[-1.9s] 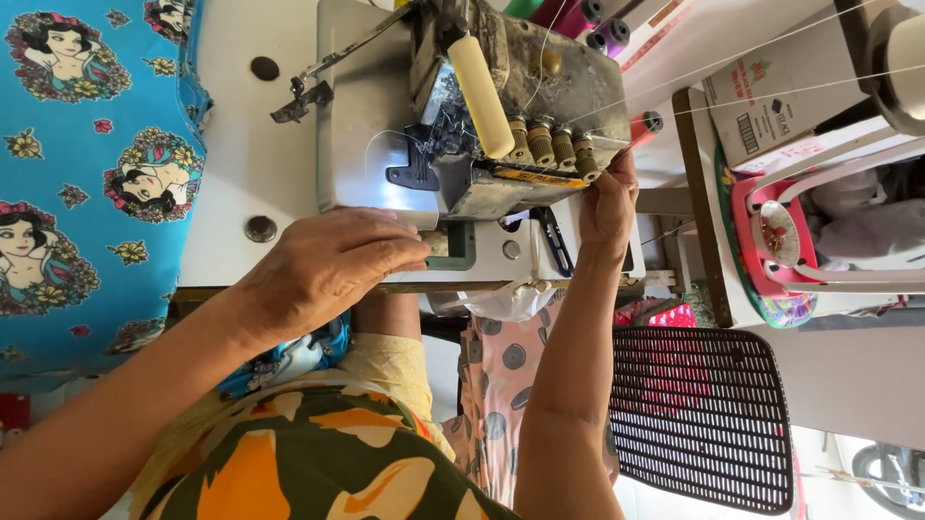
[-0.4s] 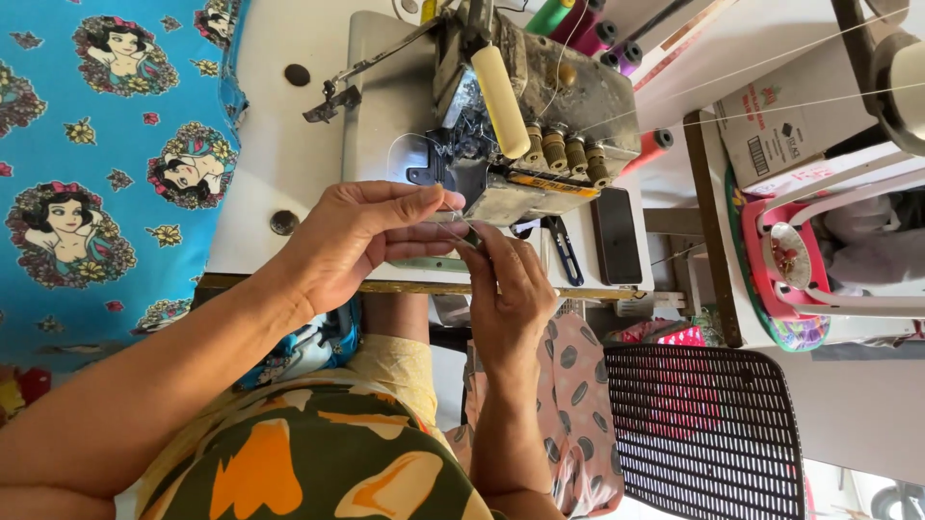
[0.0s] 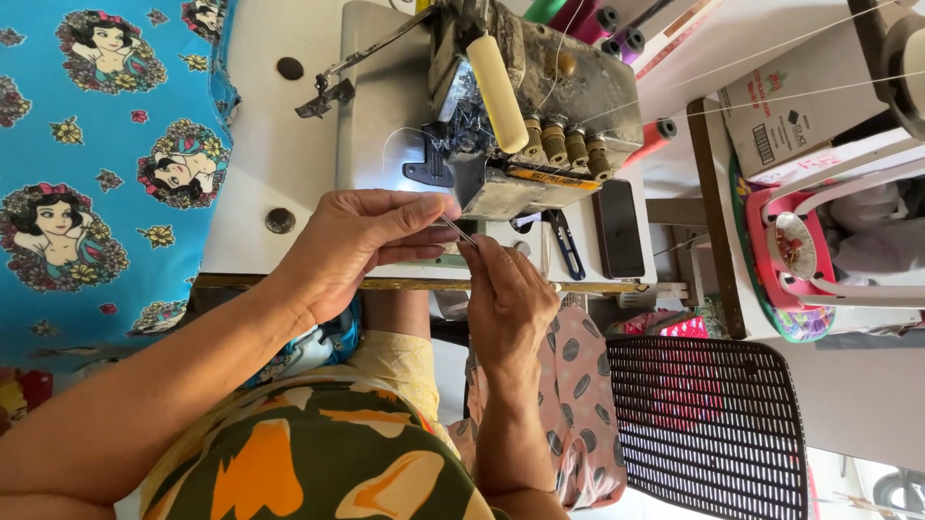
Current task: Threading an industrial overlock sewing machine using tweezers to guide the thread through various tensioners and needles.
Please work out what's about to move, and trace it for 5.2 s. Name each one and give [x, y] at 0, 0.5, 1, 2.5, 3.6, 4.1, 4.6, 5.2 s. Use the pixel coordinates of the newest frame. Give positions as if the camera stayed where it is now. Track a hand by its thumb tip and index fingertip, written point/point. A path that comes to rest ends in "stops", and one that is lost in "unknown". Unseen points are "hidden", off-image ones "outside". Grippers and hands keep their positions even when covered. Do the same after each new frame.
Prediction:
metal tweezers: [461, 234] [469, 238] [471, 236] [458, 189] [455, 176] [453, 171] [453, 180] [454, 191]
cream gooseneck lamp: [497, 94] [497, 94] [497, 94] [497, 94] [497, 94] [497, 94] [500, 81] [473, 84]
white thread end: [390, 137] [389, 137] [396, 134] [440, 133] [446, 142] [445, 139] hidden hidden
left hand: [438, 204]/[450, 197] [426, 191]/[431, 187] [444, 187]/[456, 190] [429, 144]/[434, 124] [435, 153]/[444, 139] [433, 152]/[443, 136] [476, 108]/[547, 108] [458, 152]/[485, 137]
right hand: [465, 244]/[469, 241] [471, 253]/[475, 245] [479, 255]/[478, 234] [469, 218]/[456, 256] [462, 202]/[454, 236] [460, 202]/[451, 236] [461, 205]/[468, 238] [461, 205]/[471, 241]

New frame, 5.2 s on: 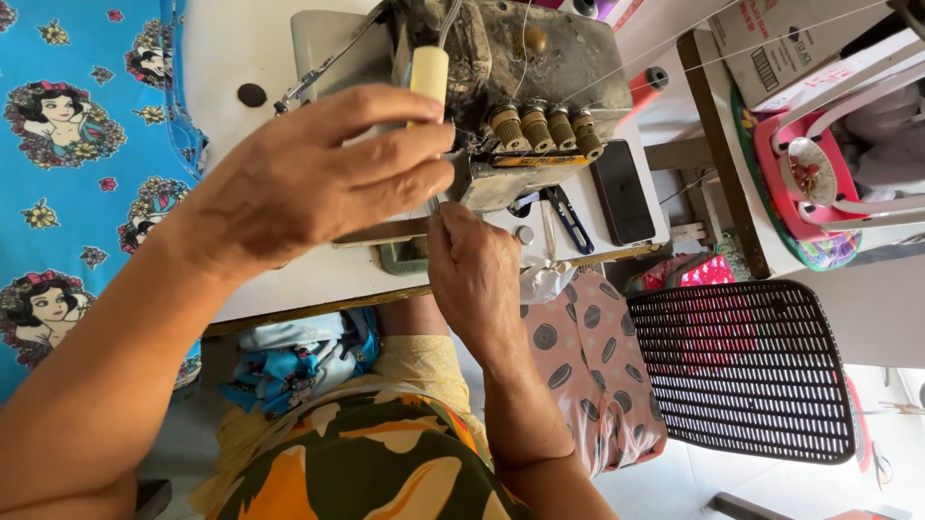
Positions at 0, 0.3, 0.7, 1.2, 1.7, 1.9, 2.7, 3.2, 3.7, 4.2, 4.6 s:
metal tweezers: [432, 205] [442, 208] [454, 212] [452, 194] [427, 194] [421, 190] [423, 186] [424, 187] [427, 184] [432, 184] [435, 188]
cream gooseneck lamp: [428, 90] [425, 129] [437, 151] [455, 150] stops
left hand: [422, 174]/[445, 157] [437, 195]/[448, 195] [450, 207]/[478, 196] [392, 138]/[398, 129] [387, 156]/[410, 147] [385, 158]/[407, 148] [388, 159]/[408, 148] [389, 159]/[410, 142] [415, 140]/[412, 138] [417, 143]/[410, 142] [415, 140]/[400, 147]

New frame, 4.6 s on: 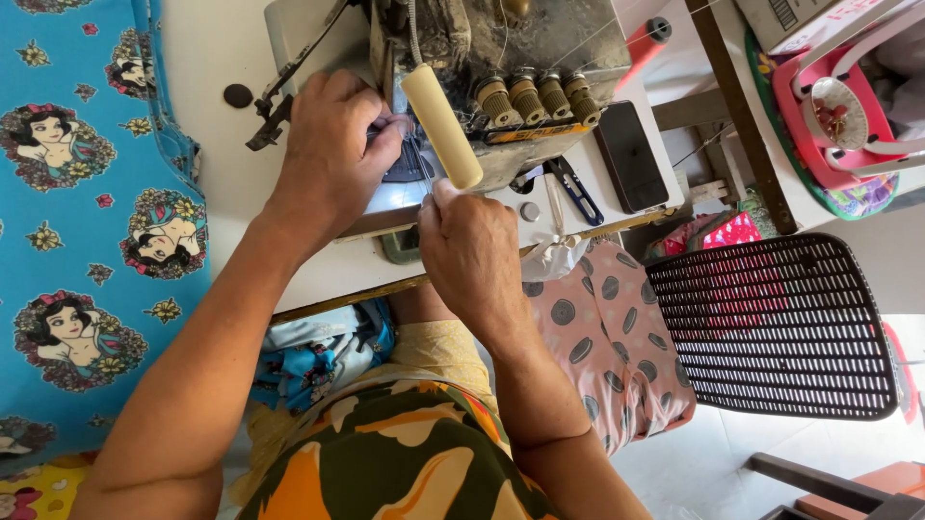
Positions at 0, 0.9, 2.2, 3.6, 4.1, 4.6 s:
white thread end: [408, 130] [409, 128] [411, 125] [387, 132] [408, 131] [375, 132]
left hand: [399, 121]/[386, 129] [403, 123]/[394, 125] [401, 120]/[393, 116] [413, 131]/[398, 124] [392, 122]/[404, 125] [379, 132]/[399, 126]

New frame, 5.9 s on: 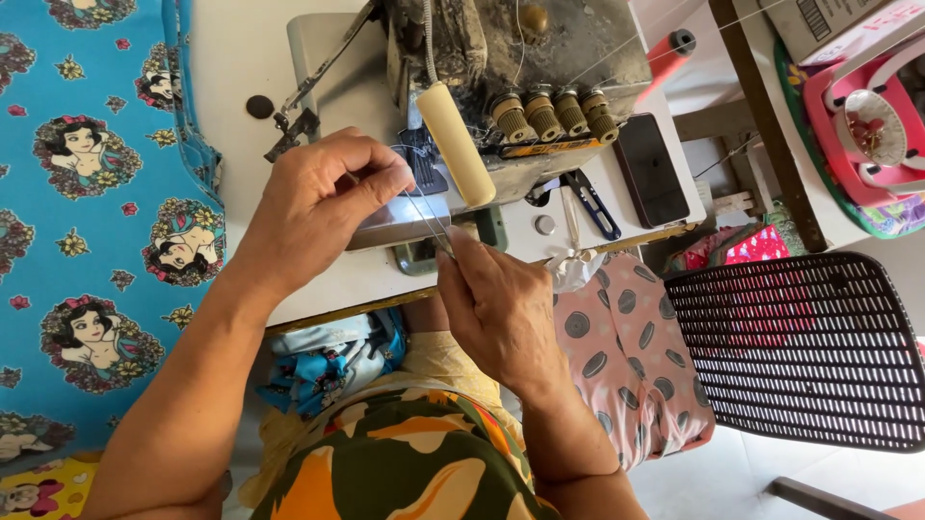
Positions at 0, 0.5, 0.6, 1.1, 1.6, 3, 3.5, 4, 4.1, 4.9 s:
metal tweezers: [435, 228] [444, 224] [443, 215] [438, 191] [427, 184] [433, 184] [432, 182] [435, 184] [436, 183] [445, 188]
white thread end: [412, 199] [424, 198] [424, 186] [408, 139] [410, 149] [414, 150] [414, 149] [411, 140] [415, 142] [425, 141]
left hand: [404, 172]/[407, 193] [417, 179]/[421, 197] [409, 166]/[428, 186] [394, 149]/[401, 135] [404, 169]/[406, 141] [401, 167]/[414, 142] [403, 168]/[415, 142] [402, 140]/[407, 130] [411, 138]/[408, 138] [419, 138]/[407, 140]
right hand: [446, 255]/[446, 241] [462, 249]/[464, 258] [463, 247]/[462, 254] [453, 223]/[467, 269] [442, 217]/[459, 257] [441, 214]/[465, 248] [441, 214]/[466, 246] [444, 213]/[464, 246] [446, 213]/[465, 248] [450, 218]/[475, 250]

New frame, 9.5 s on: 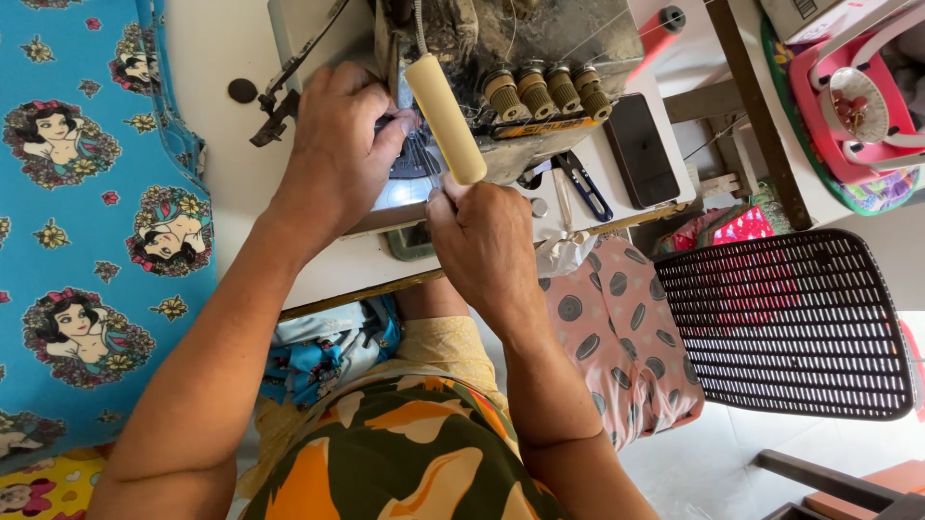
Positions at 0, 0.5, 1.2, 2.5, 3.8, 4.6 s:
metal tweezers: [431, 163] [431, 161] [428, 167] [430, 173] [379, 178] [396, 156]
white thread end: [410, 126] [410, 125] [400, 131] [401, 132] [327, 174] [341, 170]
left hand: [410, 117]/[396, 120] [407, 115]/[390, 120] [380, 120]/[390, 117] [375, 125]/[381, 133] [301, 194]/[300, 182] [321, 195]/[324, 178]
right hand: [444, 199]/[474, 223] [444, 194]/[472, 226] [442, 194]/[469, 228] [441, 198]/[479, 232] [392, 216]/[402, 270] [405, 188]/[420, 231]

